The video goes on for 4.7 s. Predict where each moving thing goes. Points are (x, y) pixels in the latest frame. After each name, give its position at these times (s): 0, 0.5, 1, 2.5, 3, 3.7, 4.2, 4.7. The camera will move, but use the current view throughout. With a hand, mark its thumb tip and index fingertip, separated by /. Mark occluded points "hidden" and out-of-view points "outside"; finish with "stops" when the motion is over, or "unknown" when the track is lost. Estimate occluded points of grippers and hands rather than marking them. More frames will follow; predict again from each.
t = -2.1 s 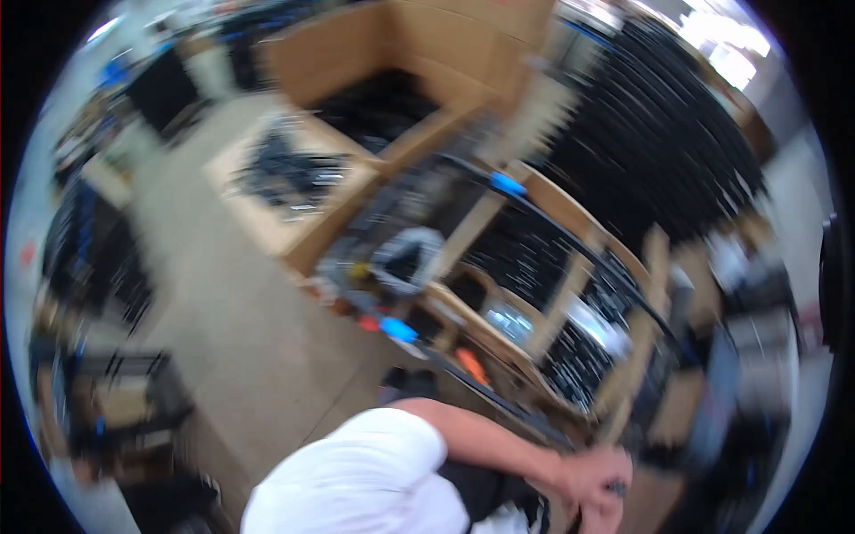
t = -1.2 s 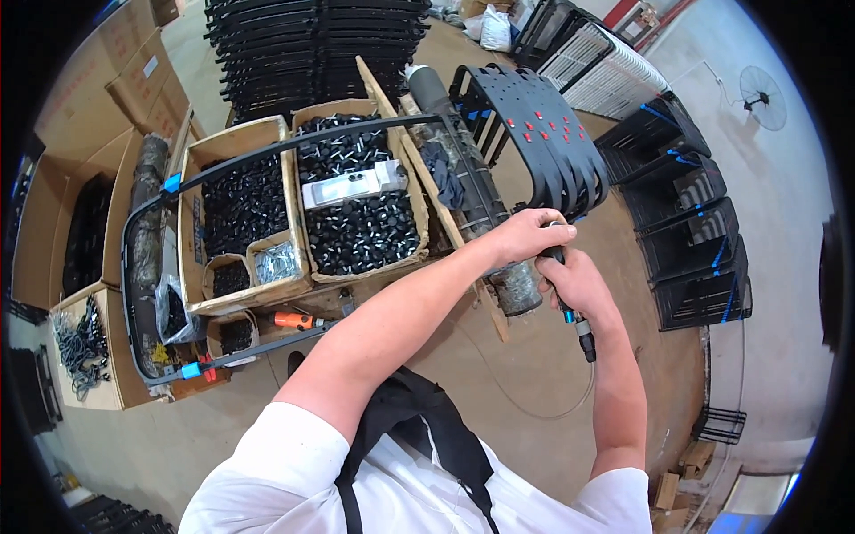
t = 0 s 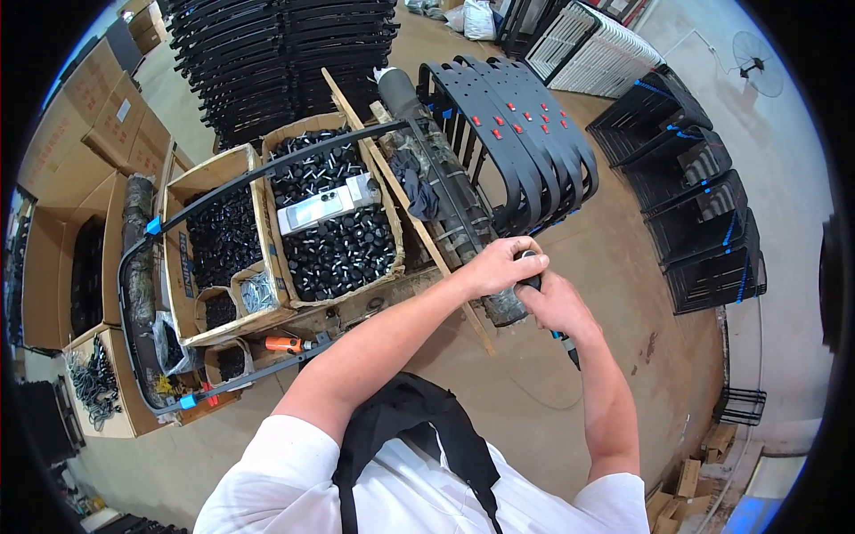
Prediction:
black pneumatic screwdriver with air hose: (530, 278) (529, 280) (534, 290) (420, 79) (420, 85) (427, 95) (419, 81) (258, 123)
left hand: (544, 262)/(539, 268) (546, 268)/(540, 271) (558, 274)/(550, 281) (425, 61)/(428, 71) (424, 67)/(428, 77) (429, 66)/(431, 78) (414, 51)/(416, 65) (252, 101)/(262, 108)
right hand: (523, 291)/(532, 289) (520, 295)/(525, 305) (513, 302)/(514, 298) (416, 87)/(424, 99) (416, 93)/(429, 110) (432, 102)/(426, 105) (409, 86)/(406, 87) (255, 136)/(274, 140)

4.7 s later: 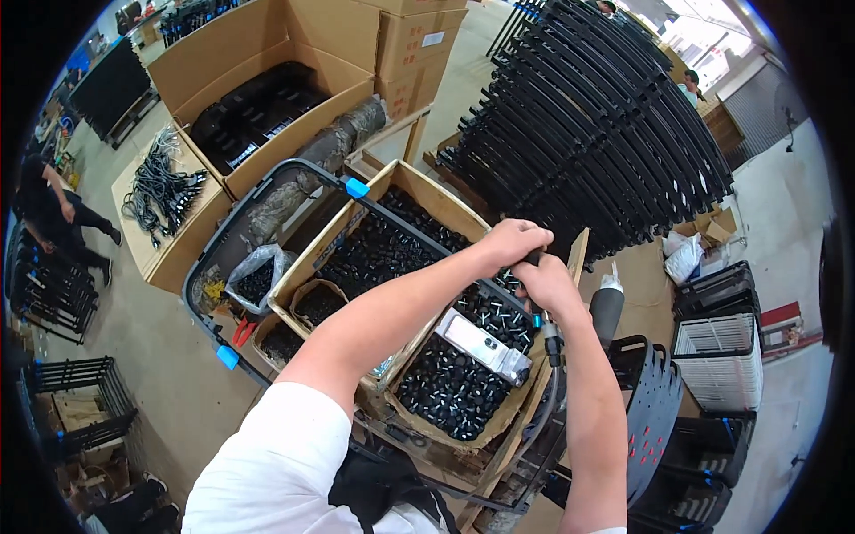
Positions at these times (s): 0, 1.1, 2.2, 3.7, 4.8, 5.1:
black pneumatic screwdriver with air hose: (532, 258) (518, 257) (540, 280) (372, 471) (377, 466) (382, 464)
left hand: (550, 236)/(546, 247) (533, 237)/(530, 248) (559, 249)/(555, 250) (390, 461)/(393, 458) stops
right hand: (520, 269)/(523, 284) (502, 266)/(508, 283) (545, 277)/(547, 266) (355, 484)/(376, 483) (367, 469)/(387, 467) (383, 469)/(384, 467)

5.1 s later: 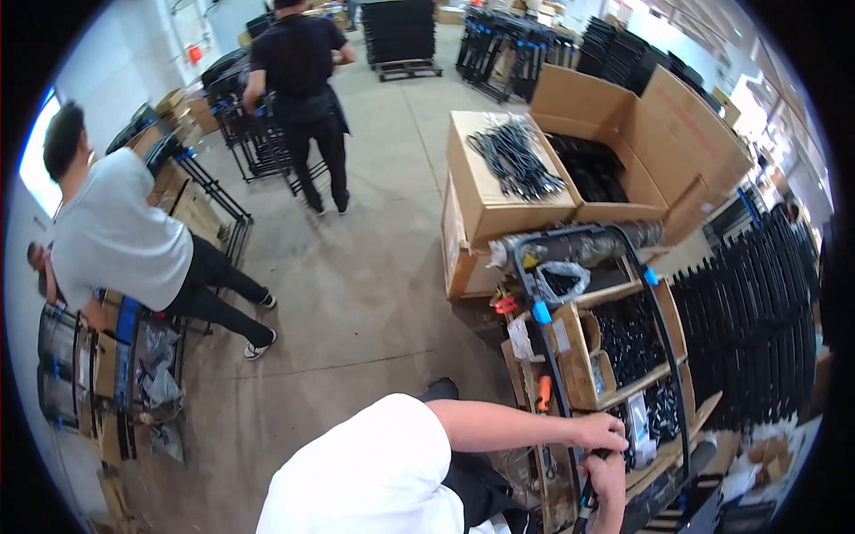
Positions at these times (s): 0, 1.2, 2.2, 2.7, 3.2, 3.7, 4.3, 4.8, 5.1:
black pneumatic screwdriver with air hose: (600, 454) (623, 367) (600, 309) (600, 305) (604, 305) (605, 304) (599, 305) (602, 313) (602, 315)
left hand: (623, 449)/(617, 448) (638, 347)/(634, 349) (615, 293)/(598, 298) (616, 292)/(598, 293) (618, 294)/(601, 289) (620, 294)/(604, 290) (615, 295)/(597, 291) (615, 303)/(600, 296) (615, 307)/(603, 295)
right hand: (592, 460)/(589, 460) (611, 375)/(628, 358) (592, 315)/(615, 302) (590, 309)/(616, 300) (594, 303)/(622, 296) (595, 306)/(612, 299) (589, 305)/(604, 299) (591, 317)/(613, 311) (592, 320)/(615, 313)

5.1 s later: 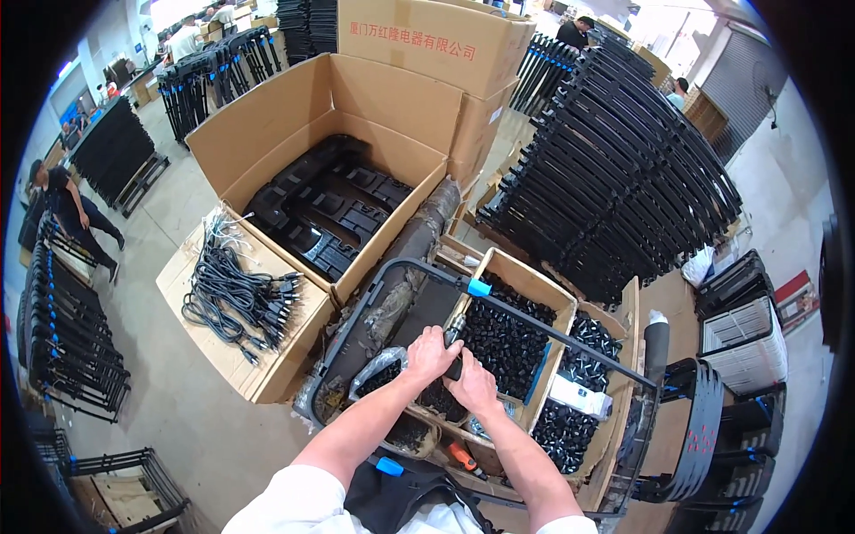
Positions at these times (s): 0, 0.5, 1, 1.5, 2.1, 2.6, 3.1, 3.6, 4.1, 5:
black pneumatic screwdriver with air hose: (453, 363) (455, 361) (458, 357) (460, 356) (465, 354) (469, 357) (469, 358) (464, 367) (450, 446) (364, 505)
right hand: (447, 380)/(465, 348) (449, 379)/(469, 347) (450, 376)/(472, 342) (451, 373)/(472, 340) (458, 369)/(472, 342) (457, 370)/(468, 343) (459, 372)/(469, 342) (456, 379)/(465, 352) (441, 459)/(457, 435) (365, 519)/(372, 494)

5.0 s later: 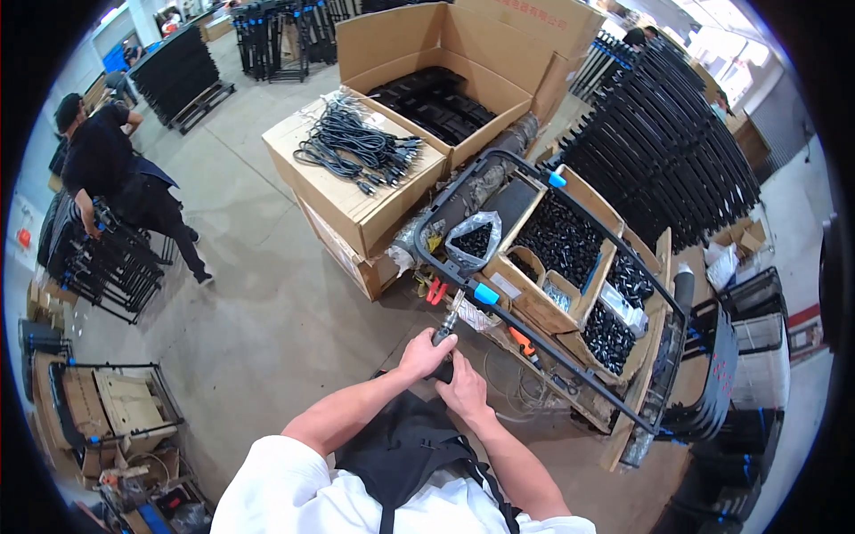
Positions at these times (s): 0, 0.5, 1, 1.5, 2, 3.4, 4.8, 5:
left hand: (454, 339)/(437, 343) (452, 332)/(435, 331) (455, 329)/(437, 327) (458, 325)/(439, 323) (455, 325)/(437, 319) (465, 346)/(445, 341) unknown
right hand: (439, 382)/(454, 349) (430, 375)/(452, 345) (431, 370)/(458, 338) (433, 366)/(463, 331) (432, 365)/(445, 344) (434, 385)/(461, 358) (446, 379)/(458, 348) (447, 381)/(457, 352)

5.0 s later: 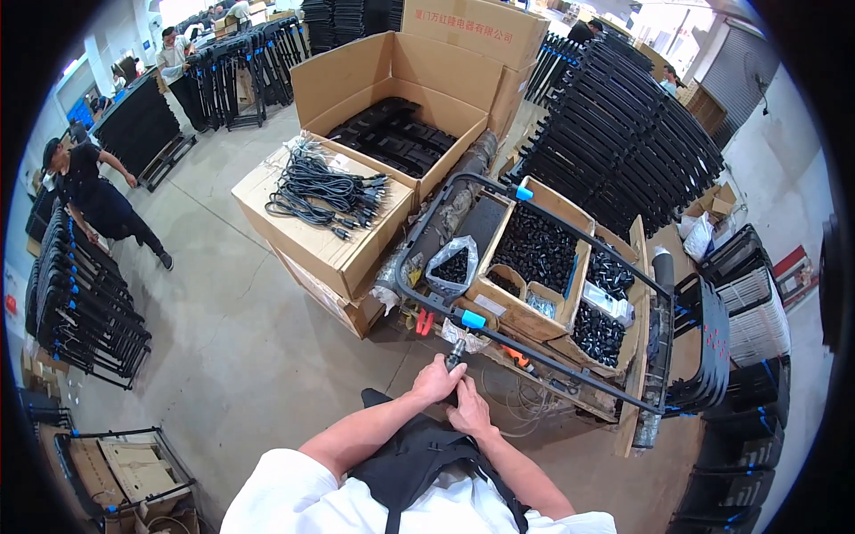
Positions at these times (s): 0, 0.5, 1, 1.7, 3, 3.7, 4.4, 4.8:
black pneumatic screwdriver with air hose: (452, 386) (439, 390) (537, 430) (583, 401) hidden (596, 402) stops
black threaded leveling foot: hidden hidden hidden hidden hidden (645, 402) (652, 419) (652, 420)
left hand: (464, 368)/(441, 364) (451, 378)/(436, 380) (525, 402)/(524, 400) (584, 329)/(585, 320) (663, 294)/(664, 290) stops
right hand: (451, 407)/(456, 378) (437, 418)/(447, 392) (523, 446)/(542, 434) (574, 412)/(586, 404) (618, 366)/(612, 375) (641, 404)/(644, 397) (651, 425)/(655, 417) (650, 422)/(654, 419)

